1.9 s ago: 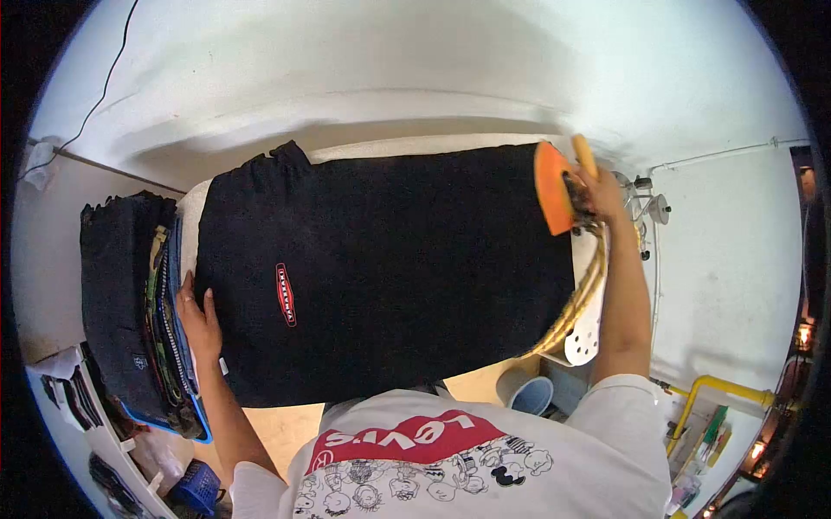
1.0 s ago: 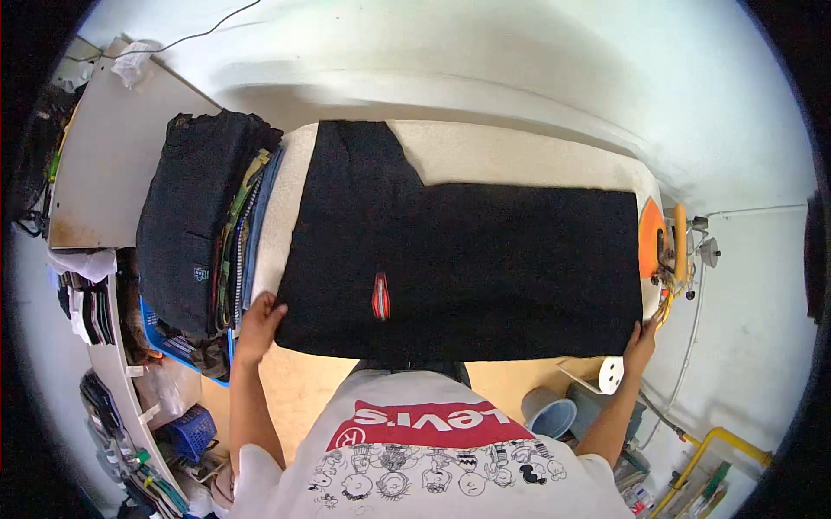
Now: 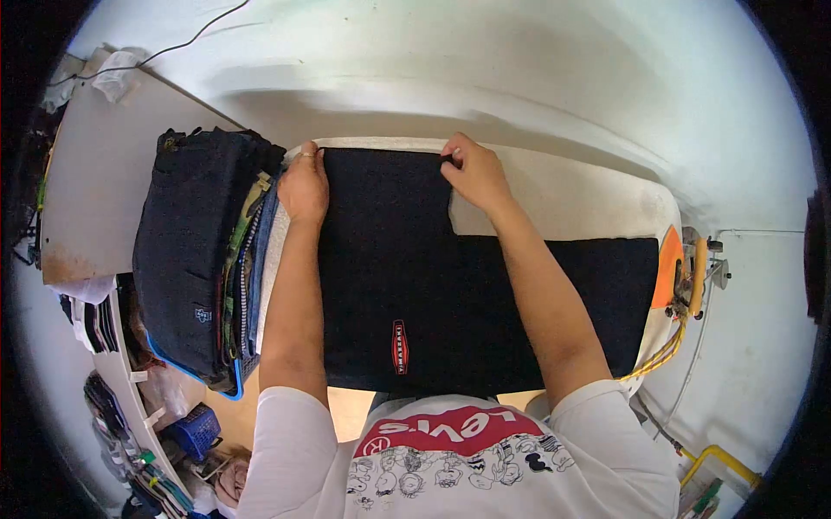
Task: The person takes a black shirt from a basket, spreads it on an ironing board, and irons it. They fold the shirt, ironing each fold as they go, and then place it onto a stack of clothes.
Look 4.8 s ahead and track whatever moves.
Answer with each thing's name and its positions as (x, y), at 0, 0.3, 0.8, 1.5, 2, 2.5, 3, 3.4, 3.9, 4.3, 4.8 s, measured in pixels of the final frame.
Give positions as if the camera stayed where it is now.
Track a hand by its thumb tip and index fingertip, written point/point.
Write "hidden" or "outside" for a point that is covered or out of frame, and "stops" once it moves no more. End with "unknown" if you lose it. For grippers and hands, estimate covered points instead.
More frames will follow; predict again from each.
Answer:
black T-shirt with red logo: (461, 298) (459, 297) (459, 297) (459, 297) (459, 297) (459, 297) (460, 294) (454, 308) (495, 333) (466, 191) (468, 224)
orange steam iron: (677, 271) (677, 271) (675, 270) (335, 223) (378, 225) (606, 271) (666, 325) stops
left hand: (320, 148)/(313, 149) (360, 176)/(346, 143) (415, 226)/(403, 177) (297, 311)/(285, 309) (278, 340)/(271, 339) (331, 360)/(322, 339) (373, 391)/(364, 378) (374, 459)/(370, 452) (150, 376)/(157, 344) (180, 354)/(193, 328) (349, 371)/(339, 357)
right hand: (441, 165)/(445, 154) (528, 180)/(542, 155) (688, 271)/(689, 267) (321, 212)/(349, 184) (374, 214)/(401, 189) (631, 258)/(632, 259) (687, 326)/(697, 319) (557, 377)/(573, 361) (707, 307)/(693, 283) (736, 267)/(743, 242) (463, 364)/(463, 355)

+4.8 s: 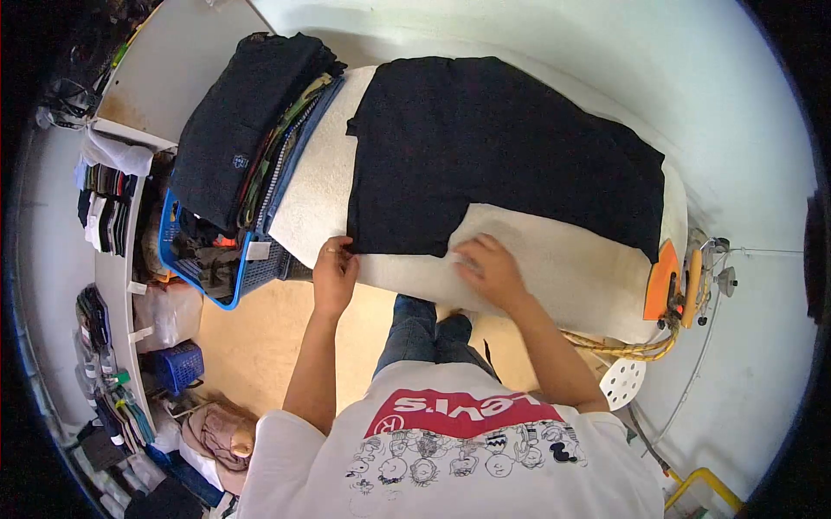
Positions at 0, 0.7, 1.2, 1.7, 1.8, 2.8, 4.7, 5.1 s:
black T-shirt with red logo: (487, 149) (489, 155) (486, 152) (486, 152) (486, 152) (486, 152) (482, 371) (506, 203)
orange steam iron: (669, 283) (669, 283) (669, 283) (661, 278) (646, 266) (402, 229) hidden (688, 285)
left hand: (354, 255)/(349, 237) (343, 263)/(339, 257) (382, 254)/(384, 228) (407, 283)/(408, 259) (372, 261)/(364, 245) (303, 231)/(303, 229) (145, 84)/(151, 67) (278, 118)/(278, 107)
right hand: (467, 260)/(468, 251) (468, 269)/(463, 260) (639, 274)/(655, 261) (669, 273)/(684, 257) (654, 268)/(672, 247) (412, 240)/(429, 216) (780, 254)/(782, 246) (662, 235)/(677, 221)

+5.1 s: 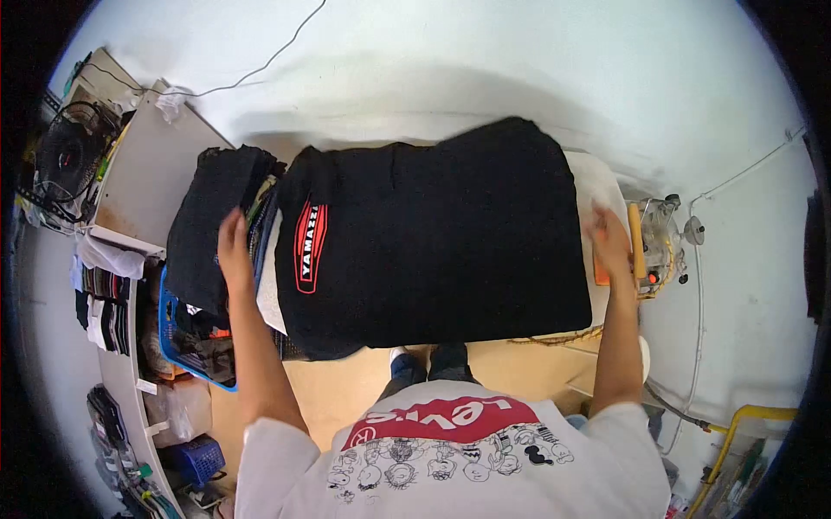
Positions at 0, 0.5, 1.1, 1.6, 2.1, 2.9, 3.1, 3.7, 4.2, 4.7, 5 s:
black T-shirt with red logo: (435, 244) (431, 247) (435, 258) (441, 78) (420, 195) (419, 242) (399, 248) (385, 233) (422, 244) (396, 236) (410, 230)
orange steam iron: (621, 247) (621, 247) (621, 247) (621, 247) (621, 247) (612, 247) (606, 248) (368, 302) (591, 269) (334, 278) (311, 267)
left hand: (240, 219)/(238, 210) (296, 338)/(290, 333) (281, 340)/(287, 338) (147, 87)/(162, 78) (207, 231)/(204, 209) (371, 336)/(359, 324) (358, 336)/(353, 330) (335, 340)/(333, 335) (263, 283)/(259, 281) (255, 276)/(259, 282) (257, 279)/(259, 284)
right hand: (586, 219)/(599, 201) (578, 326)/(583, 323) (578, 335)/(579, 321) (683, 72)/(673, 71) (627, 219)/(619, 206) (632, 237)/(638, 226) (617, 221)/(619, 229) (361, 324)/(375, 297) (610, 242)/(608, 259) (325, 286)/(343, 262) (292, 277)/(308, 263)

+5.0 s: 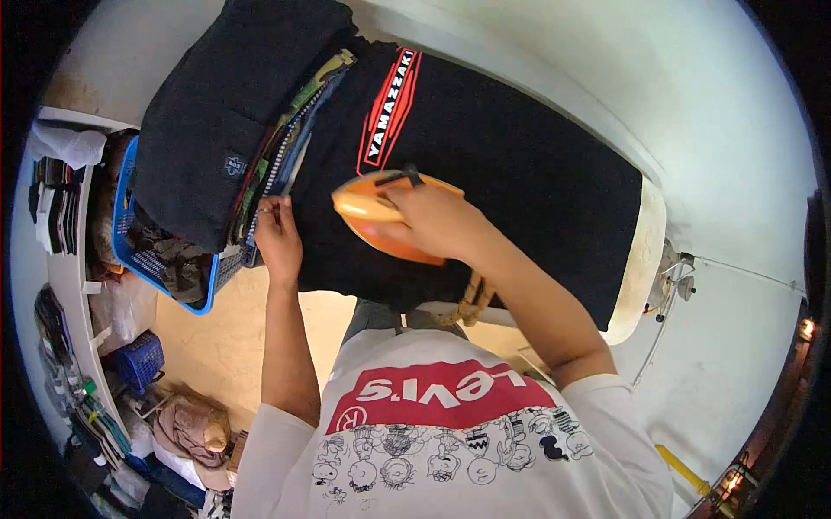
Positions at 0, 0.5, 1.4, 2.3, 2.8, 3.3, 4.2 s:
black T-shirt with red logo: (474, 175) (472, 193) (472, 193) (485, 219) (485, 193) (484, 182) (683, 55)
orange steam iron: (396, 214) (349, 202) (647, 286) (651, 291) stops
left hand: (284, 196)/(283, 202) (263, 222)/(267, 221) (278, 265)/(274, 259) (307, 343)/(307, 352) (309, 247)/(291, 207) (307, 240)/(305, 226) unknown
right hand: (368, 224)/(385, 202) (322, 234)/(344, 208) (664, 274)/(663, 281) (615, 351)/(614, 342) (659, 275)/(653, 266) (628, 284)/(633, 269) unknown

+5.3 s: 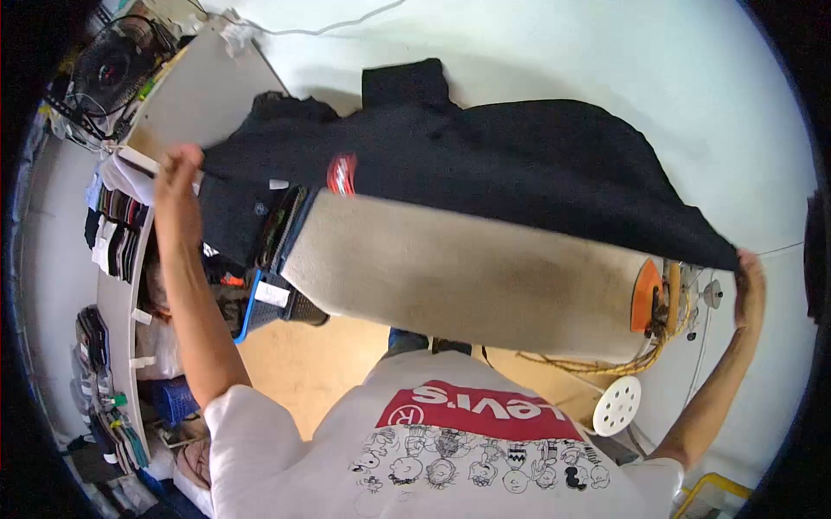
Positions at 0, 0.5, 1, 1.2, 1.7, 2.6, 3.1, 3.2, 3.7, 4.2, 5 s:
black T-shirt with red logo: (480, 162) (461, 241) (438, 244) (439, 238) (455, 241) (476, 249) (455, 241) (456, 254) (464, 254) (464, 254) (472, 269)
orange steam iron: (653, 297) (653, 297) (653, 297) (653, 297) (653, 297) (653, 290) (474, 196) (419, 180) (350, 173) (546, 204) (652, 247)
left hand: (190, 147)/(193, 144) (302, 298)/(300, 293) (323, 277)/(325, 270) (344, 247)/(362, 247) (338, 236)/(334, 227) (327, 194)/(320, 192) (316, 194)/(313, 195) (315, 193)/(312, 194) (300, 221)/(297, 218) (363, 171)/(362, 167) (364, 116)/(356, 115)
right hand: (748, 256)/(742, 247) (622, 337)/(625, 328) (411, 194)/(413, 170) (396, 207)/(388, 181) (430, 278)/(437, 257) (667, 286)/(668, 283) (483, 177)/(493, 174) (418, 162)/(432, 159) (336, 164)/(357, 154) (554, 188)/(568, 196) (624, 192)/(627, 180)

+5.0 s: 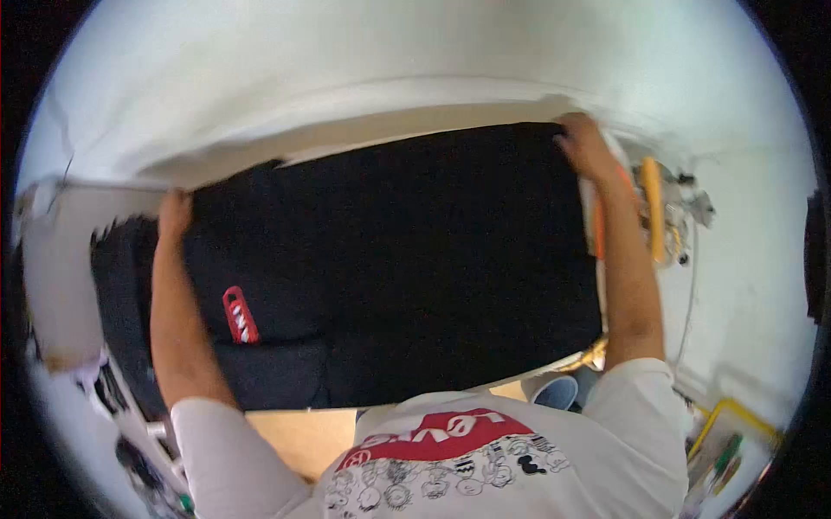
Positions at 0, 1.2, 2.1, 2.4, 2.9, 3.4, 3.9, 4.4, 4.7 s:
black T-shirt with red logo: (396, 272) (381, 304) (381, 304) (381, 304) (381, 304) (381, 304) (381, 304) (381, 304) (410, 300)
orange steam iron: (623, 214) (623, 214) (619, 212) (604, 226) (239, 376) (277, 406) (446, 321) (625, 263) (626, 263)
left hand: (187, 186)/(182, 187) (229, 381)/(213, 368) (401, 401)/(396, 388) (259, 403)/(253, 401) (237, 397)/(235, 399) (221, 403)/(220, 403) (269, 378)/(263, 370) (429, 388)/(435, 372) (433, 384)/(435, 372)
right hand: (564, 134)/(565, 112) (341, 360)/(321, 333) (643, 213)/(654, 194) (613, 198)/(616, 201) (222, 392)/(215, 358) (280, 445)/(272, 413) (438, 331)/(467, 311) (635, 264)/(652, 253) (574, 310)/(591, 303)

